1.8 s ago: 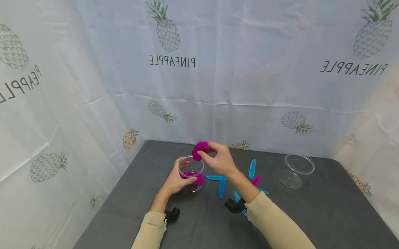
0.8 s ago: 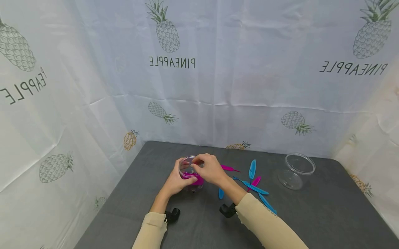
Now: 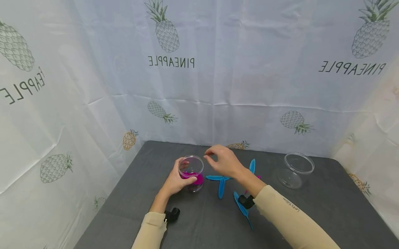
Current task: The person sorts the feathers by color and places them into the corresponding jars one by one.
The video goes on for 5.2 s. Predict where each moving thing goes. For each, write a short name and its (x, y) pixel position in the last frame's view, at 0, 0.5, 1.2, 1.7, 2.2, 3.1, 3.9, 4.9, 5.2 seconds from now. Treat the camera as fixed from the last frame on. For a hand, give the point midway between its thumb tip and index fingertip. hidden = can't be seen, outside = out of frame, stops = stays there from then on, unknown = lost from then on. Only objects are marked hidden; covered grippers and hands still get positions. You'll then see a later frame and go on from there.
slim magenta feather: (226, 168) (226, 168) (226, 168) (222, 168) (224, 168) (225, 166) (220, 164) (199, 156) (194, 159)
right hand: (205, 159) (217, 156) (227, 160) (231, 167) (232, 172) (233, 170) (228, 162) (208, 156) (203, 159)

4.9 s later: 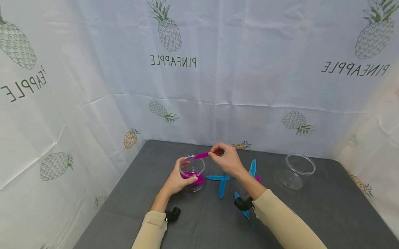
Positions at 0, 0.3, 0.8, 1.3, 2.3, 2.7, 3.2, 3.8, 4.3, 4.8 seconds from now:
slim magenta feather: (202, 156) (196, 159) (195, 166) hidden hidden hidden hidden hidden hidden hidden
right hand: (209, 155) (204, 158) (199, 163) (194, 162) (209, 166) (219, 174) (230, 181) (245, 189) (248, 194) (248, 196)

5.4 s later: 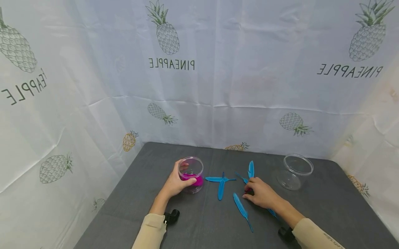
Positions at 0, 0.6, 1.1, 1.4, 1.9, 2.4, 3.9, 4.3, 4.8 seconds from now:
slim magenta feather: (247, 190) (251, 186) (253, 183) (251, 184) (246, 181) (235, 172) (199, 155) (195, 162) hidden
right hand: (245, 197) (245, 195) (246, 184) (248, 176) (243, 169) (233, 160) (199, 147) (192, 155) (185, 168)

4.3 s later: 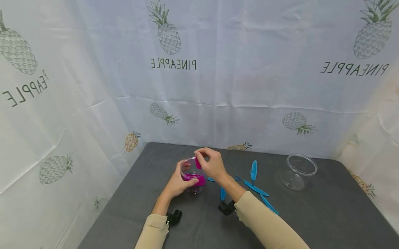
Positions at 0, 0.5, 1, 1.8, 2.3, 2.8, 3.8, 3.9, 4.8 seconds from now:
right hand: (195, 155) (187, 168) (193, 165) (213, 163) (233, 166) (259, 164) (310, 158) (312, 160) (308, 167)

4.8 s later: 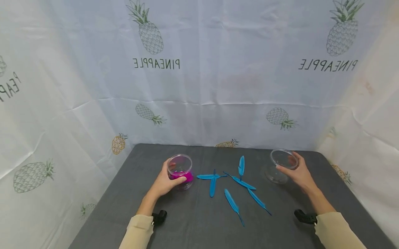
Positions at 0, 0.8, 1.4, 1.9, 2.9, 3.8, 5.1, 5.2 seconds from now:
clear plastic jar: (281, 166) (281, 176) (282, 184) stops
blue feather: (232, 201) (232, 201) (232, 201) (232, 201) (232, 201) (236, 205) (248, 185) (251, 182)
left hand: (177, 170) (167, 167) (176, 165) (203, 172) (248, 212) (245, 221) (251, 194) (254, 191)
right hand: (290, 160) (290, 171) (289, 178) stops

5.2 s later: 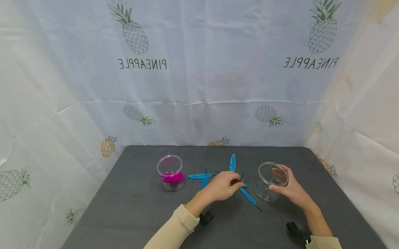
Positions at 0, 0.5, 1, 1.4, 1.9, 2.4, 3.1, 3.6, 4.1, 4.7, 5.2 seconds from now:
blue feather: (239, 180) (248, 173) (260, 163) (271, 164) (275, 176) (274, 183) (270, 184) stops
blue feather: (248, 196) (248, 196) (248, 196) (248, 196) (248, 196) (248, 196) (248, 196) (248, 196) (253, 201) (256, 205) hidden
left hand: (243, 188) (256, 174) (267, 157) (278, 158) (283, 171) (283, 168) (267, 173) (261, 187) (261, 202) (259, 214) (260, 213)

